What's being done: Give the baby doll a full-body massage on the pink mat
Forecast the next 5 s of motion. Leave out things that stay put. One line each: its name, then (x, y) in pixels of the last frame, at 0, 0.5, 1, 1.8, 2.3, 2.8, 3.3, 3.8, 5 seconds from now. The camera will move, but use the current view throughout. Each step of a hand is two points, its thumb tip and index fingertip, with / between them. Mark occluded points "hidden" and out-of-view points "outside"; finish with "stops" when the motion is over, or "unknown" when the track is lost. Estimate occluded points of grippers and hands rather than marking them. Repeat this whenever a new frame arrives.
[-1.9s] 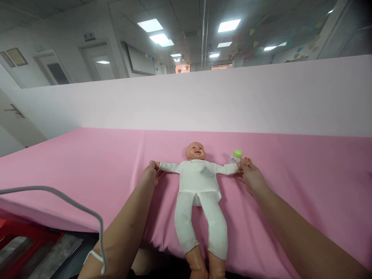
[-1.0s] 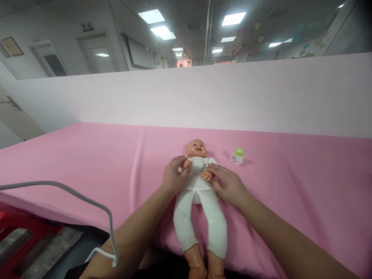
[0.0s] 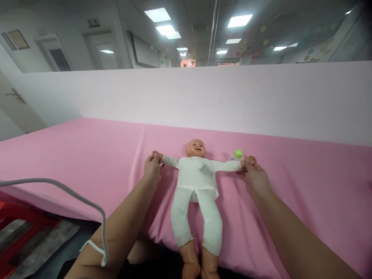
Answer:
left hand: (159, 152)/(161, 153) (153, 153)/(155, 154) (188, 170)/(191, 162) (186, 165)/(188, 160) (151, 157)/(155, 158) (156, 151)/(158, 154) (193, 173)/(195, 165) (179, 160)/(180, 158) (181, 159)/(180, 158)
right hand: (245, 156)/(242, 158) (244, 160)/(243, 163) (212, 176)/(207, 167) (211, 176)/(207, 168) (242, 166)/(241, 164) (236, 159)/(237, 158) (206, 181)/(198, 174) (217, 170)/(216, 163) (217, 170)/(219, 159)

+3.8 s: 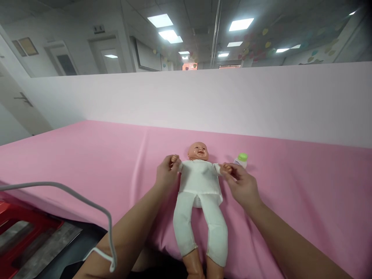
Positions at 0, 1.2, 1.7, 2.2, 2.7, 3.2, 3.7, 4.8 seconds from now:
left hand: (182, 163)/(182, 161) (184, 163)/(183, 161) (194, 178)/(200, 171) (165, 155)/(166, 157) (158, 157)/(161, 160) (190, 170)/(191, 163) (193, 176)/(198, 168) (158, 160)/(158, 161)
right hand: (220, 175)/(220, 167) (221, 175)/(223, 163) (211, 186)/(201, 177) unknown

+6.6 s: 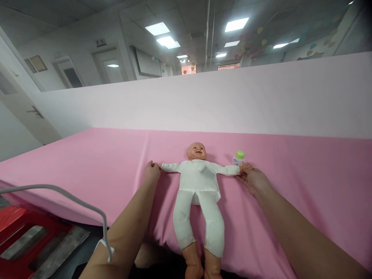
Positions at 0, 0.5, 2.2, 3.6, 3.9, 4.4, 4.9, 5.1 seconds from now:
right hand: (242, 165)/(242, 165) (243, 165)/(243, 165) (242, 167)/(242, 166) (217, 177)/(212, 169) (208, 182)/(200, 178) (207, 180)/(200, 174) (203, 185)/(195, 180) (213, 175)/(208, 169)

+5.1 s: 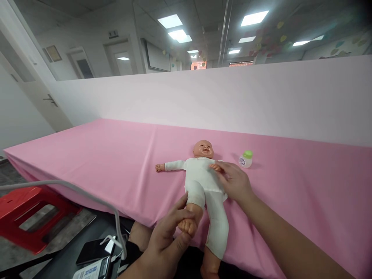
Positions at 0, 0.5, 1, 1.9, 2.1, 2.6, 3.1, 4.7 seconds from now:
left hand: (187, 234)/(192, 216) (171, 261)/(175, 242) (175, 228)/(180, 212) (179, 223)/(185, 208) (170, 245)/(175, 228) (171, 254)/(176, 235) (190, 222)/(195, 206) (175, 245)/(180, 227)
right hand: (218, 171)/(213, 164) (246, 166)/(247, 167) (240, 160)/(243, 155) (225, 167)/(223, 160) (244, 160)/(246, 159) (251, 164)/(252, 164) (214, 171)/(214, 163) (247, 159)/(251, 157)

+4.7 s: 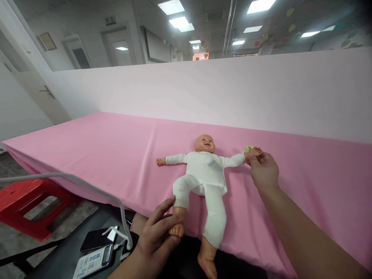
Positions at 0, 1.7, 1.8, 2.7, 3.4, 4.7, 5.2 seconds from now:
left hand: (176, 236)/(181, 219) (179, 245)/(184, 227) (179, 244)/(184, 226) (194, 200)/(199, 187) (173, 240)/(179, 223) (187, 224)/(193, 209) (180, 254)/(184, 231)
right hand: (249, 154)/(252, 152) (248, 159)/(249, 161) unknown

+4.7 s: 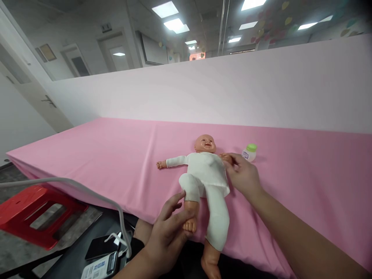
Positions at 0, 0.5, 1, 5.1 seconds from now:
left hand: (190, 229)/(195, 214) (184, 261)/(187, 236) (184, 247)/(188, 227) (171, 155)/(169, 159)
right hand: (226, 161)/(224, 157) (250, 158)/(253, 159) unknown

